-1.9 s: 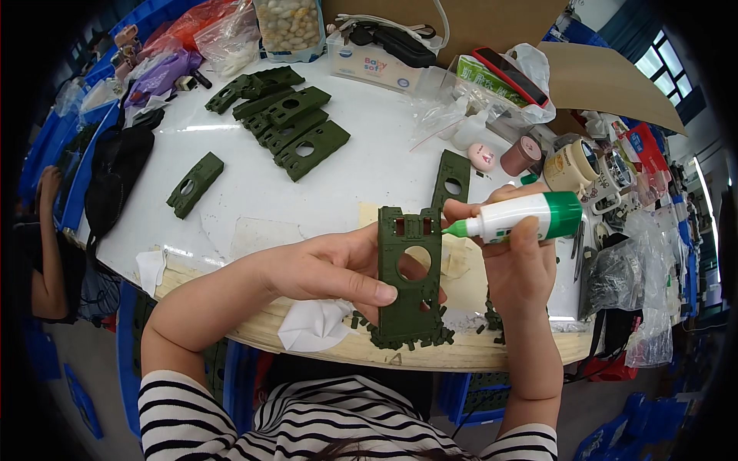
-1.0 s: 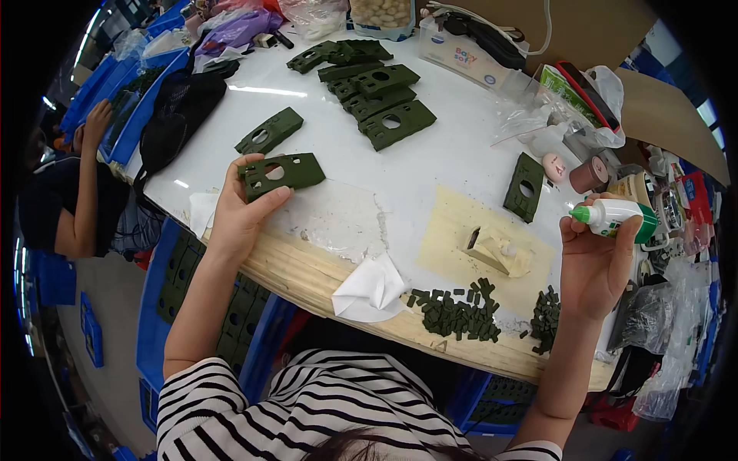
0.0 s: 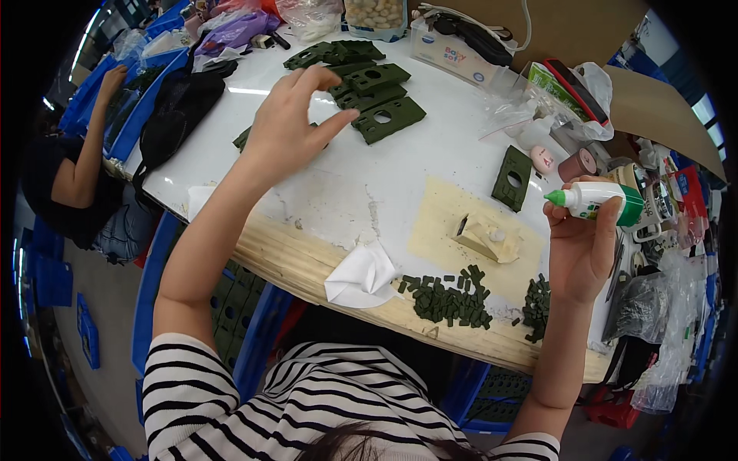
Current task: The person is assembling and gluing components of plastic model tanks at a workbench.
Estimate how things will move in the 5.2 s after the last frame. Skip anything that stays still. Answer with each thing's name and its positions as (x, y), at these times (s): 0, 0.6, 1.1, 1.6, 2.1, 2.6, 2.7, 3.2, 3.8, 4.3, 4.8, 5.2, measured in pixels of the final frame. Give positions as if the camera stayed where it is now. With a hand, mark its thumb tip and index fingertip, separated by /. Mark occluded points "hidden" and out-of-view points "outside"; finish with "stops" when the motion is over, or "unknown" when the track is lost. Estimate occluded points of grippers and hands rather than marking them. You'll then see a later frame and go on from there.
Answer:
white and green glue bottle: (597, 202) (608, 203) (561, 200) (562, 202) (561, 203) (565, 202) (564, 202) (560, 204) (566, 204) (572, 199) (569, 195) (567, 205)
green model tank hull: (369, 77) (473, 134) (473, 204) (475, 204) (474, 205) (475, 203) (475, 202) (474, 203) (476, 202) (477, 196) (476, 191) (463, 222)
left hand: (354, 114)/(334, 81) (432, 152)/(450, 102) (432, 222)/(465, 170) (432, 223)/(466, 168) (432, 223)/(465, 171) (434, 223)/(465, 170) (434, 223)/(465, 170) (432, 223)/(465, 168) (440, 224)/(470, 169) (444, 222)/(463, 164) (443, 213)/(458, 142) (452, 203)/(476, 159)
right hand: (620, 203)/(590, 179) (620, 204)/(598, 178) (558, 200)/(545, 182) (555, 203)/(548, 181) (550, 204)/(548, 183) (561, 200)/(550, 185) (560, 200)/(550, 185) (551, 203)/(548, 186) (568, 204)/(554, 185) (587, 199)/(565, 179) (580, 193)/(558, 178) (569, 205)/(554, 184)

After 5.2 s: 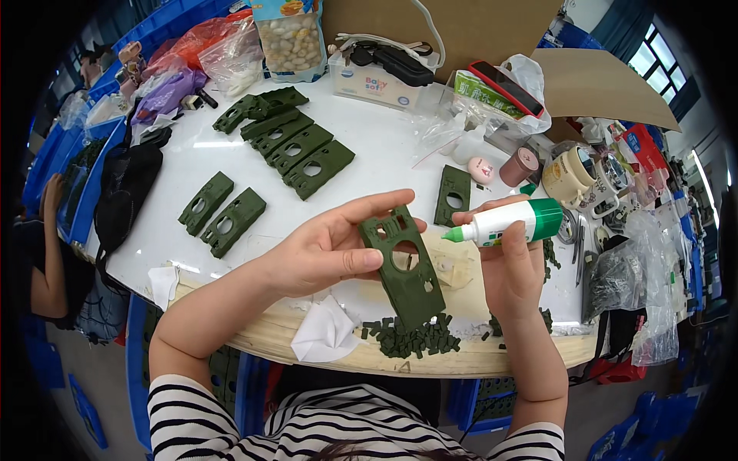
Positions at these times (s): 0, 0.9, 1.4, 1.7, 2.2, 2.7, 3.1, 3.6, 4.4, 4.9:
white and green glue bottle: (509, 224) (466, 253) (466, 253) (468, 249) (466, 254) (465, 254) (492, 236) (490, 237) (495, 235) (491, 241)
green model tank hull: (405, 266) (406, 301) stops
left hand: (387, 257)/(408, 197) (393, 282)/(425, 237) (393, 282)/(425, 237) (392, 281)/(425, 236) (391, 279)/(421, 233) (391, 279)/(423, 234) (389, 279)/(424, 233) stops
right hand: (509, 225)/(491, 204) (440, 269)/(445, 230) (441, 265)/(438, 237) (448, 263)/(443, 234) (443, 270)/(440, 237) (446, 268)/(443, 235) (492, 241)/(473, 222) (489, 244)/(474, 223) (495, 243)/(476, 223) (482, 247)/(474, 227)

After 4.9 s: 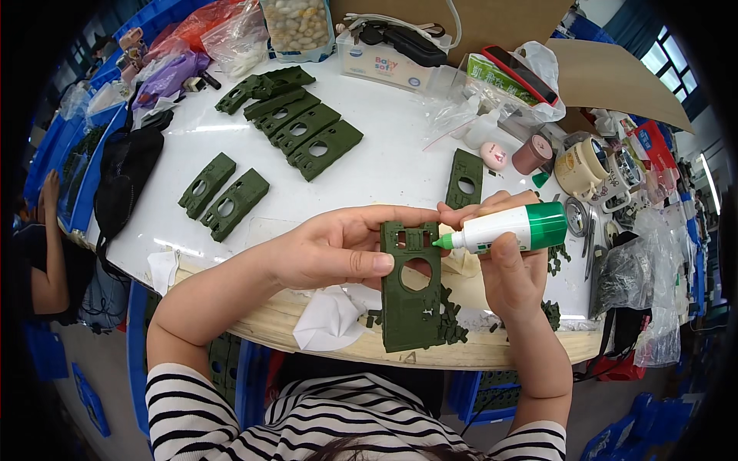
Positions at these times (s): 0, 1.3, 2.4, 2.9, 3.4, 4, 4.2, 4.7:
white and green glue bottle: (507, 229) (542, 207) (554, 193) (549, 189) (543, 186) (568, 193) (576, 194) (543, 206)
green model tank hull: (411, 286) (272, 232) (260, 215) stops
green model tank hull: (206, 184) (206, 184) (207, 176) (133, 376) (152, 389) hidden hidden hidden
green model tank hull: (324, 150) (324, 150) (324, 150) (324, 150) (324, 150) (324, 150) (336, 145) (428, 209)
left hand: (398, 261)/(432, 218) (268, 253)/(234, 207) (197, 207)/(188, 167) (138, 404)/(127, 387) (151, 404)/(134, 391) (326, 161)/(313, 141) (322, 171)/(315, 151) (405, 240)/(422, 180)
right hand: (499, 236)/(490, 214) (570, 206)/(530, 189) (584, 193)/(549, 170) unknown

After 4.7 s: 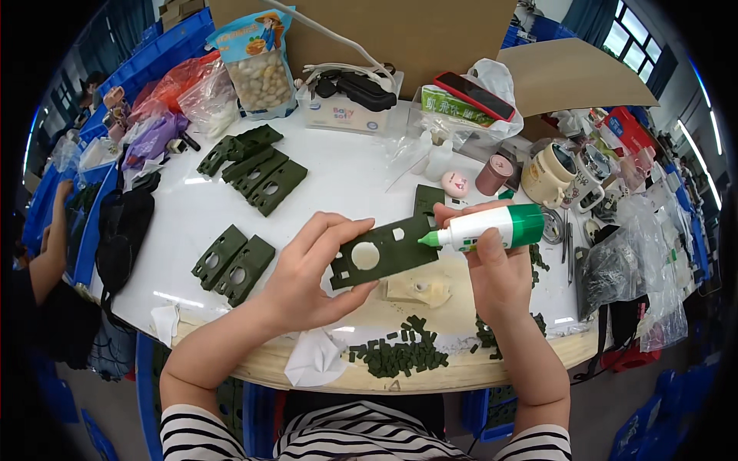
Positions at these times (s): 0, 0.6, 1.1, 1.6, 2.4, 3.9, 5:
white and green glue bottle: (488, 229) (466, 236) (465, 237) (466, 235) (464, 237) (447, 265) (448, 266)
green model tank hull: (383, 250) (383, 258) (383, 264) (382, 263) (382, 262) (381, 309) (380, 308)
right hand: (483, 233)/(468, 212) (456, 242)/(449, 219) (454, 243)/(449, 220) (465, 241)/(450, 221) (457, 243)/(448, 223) (423, 288)/(424, 245) (430, 286)/(424, 248)

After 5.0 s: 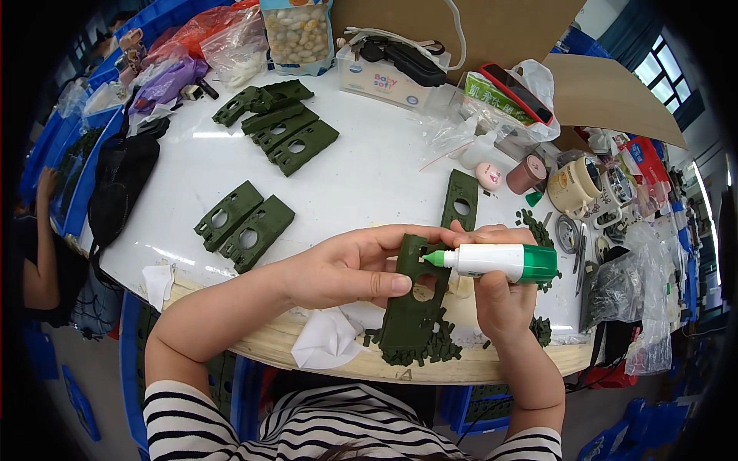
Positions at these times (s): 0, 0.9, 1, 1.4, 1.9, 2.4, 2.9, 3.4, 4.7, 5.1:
white and green glue bottle: (496, 262) (491, 265) (492, 265) (526, 251) (520, 257) (518, 257) (520, 260) (518, 261) (558, 242) (553, 244)
green model tank hull: (415, 295) (415, 294) (415, 294) (415, 289) (414, 289) (415, 288) (414, 287) (414, 287) (315, 286) (298, 249)
left hand: (414, 284)/(448, 236) (413, 278)/(444, 235) (412, 277)/(443, 235) (407, 276)/(440, 230) (408, 279)/(439, 231) (407, 278)/(438, 231) (408, 272)/(439, 229) (409, 272)/(440, 229) (316, 308)/(287, 252) (299, 276)/(274, 229)
right hand: (477, 279)/(471, 239) (466, 287)/(467, 239) (469, 286)/(468, 238) (524, 262)/(508, 228) (507, 268)/(502, 229) (505, 267)/(502, 226) (514, 276)/(502, 235) (508, 278)/(503, 237) (588, 252)/(549, 216) (576, 256)/(542, 213)

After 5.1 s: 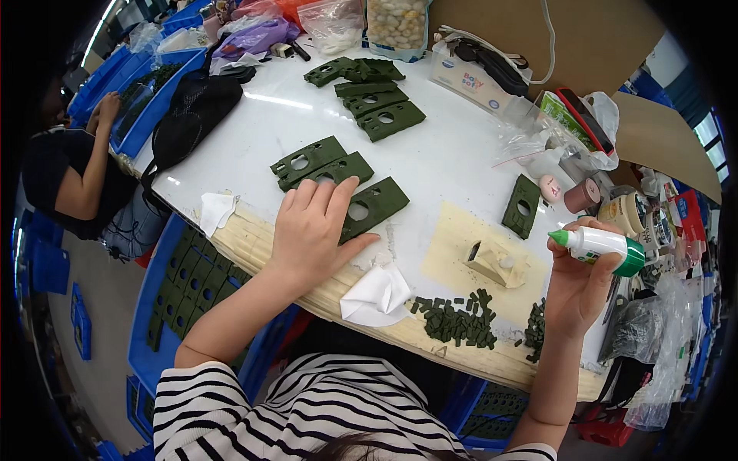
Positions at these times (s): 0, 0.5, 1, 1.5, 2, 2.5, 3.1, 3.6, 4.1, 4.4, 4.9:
white and green glue bottle: (601, 249) (605, 252) (606, 251) (576, 245) stops
green model tank hull: (307, 161) (295, 142) stops
green model tank hull: (339, 172) (343, 150) stops
green model tank hull: (371, 207) (357, 178) stops
green model tank hull: (391, 120) (391, 120) (418, 116) (490, 229) stops
left hand: (364, 234)/(355, 182) (360, 183)/(354, 145) (406, 139)/(404, 122) (456, 250)/(497, 202) (456, 251)/(497, 203) unknown
right hand: (618, 262)/(595, 222) (622, 268)/(601, 225) (621, 265)/(600, 222) (569, 251)/(567, 221) (554, 248)/(562, 220) (552, 248)/(561, 219) (552, 247)/(560, 220) (554, 249)/(558, 221) stops

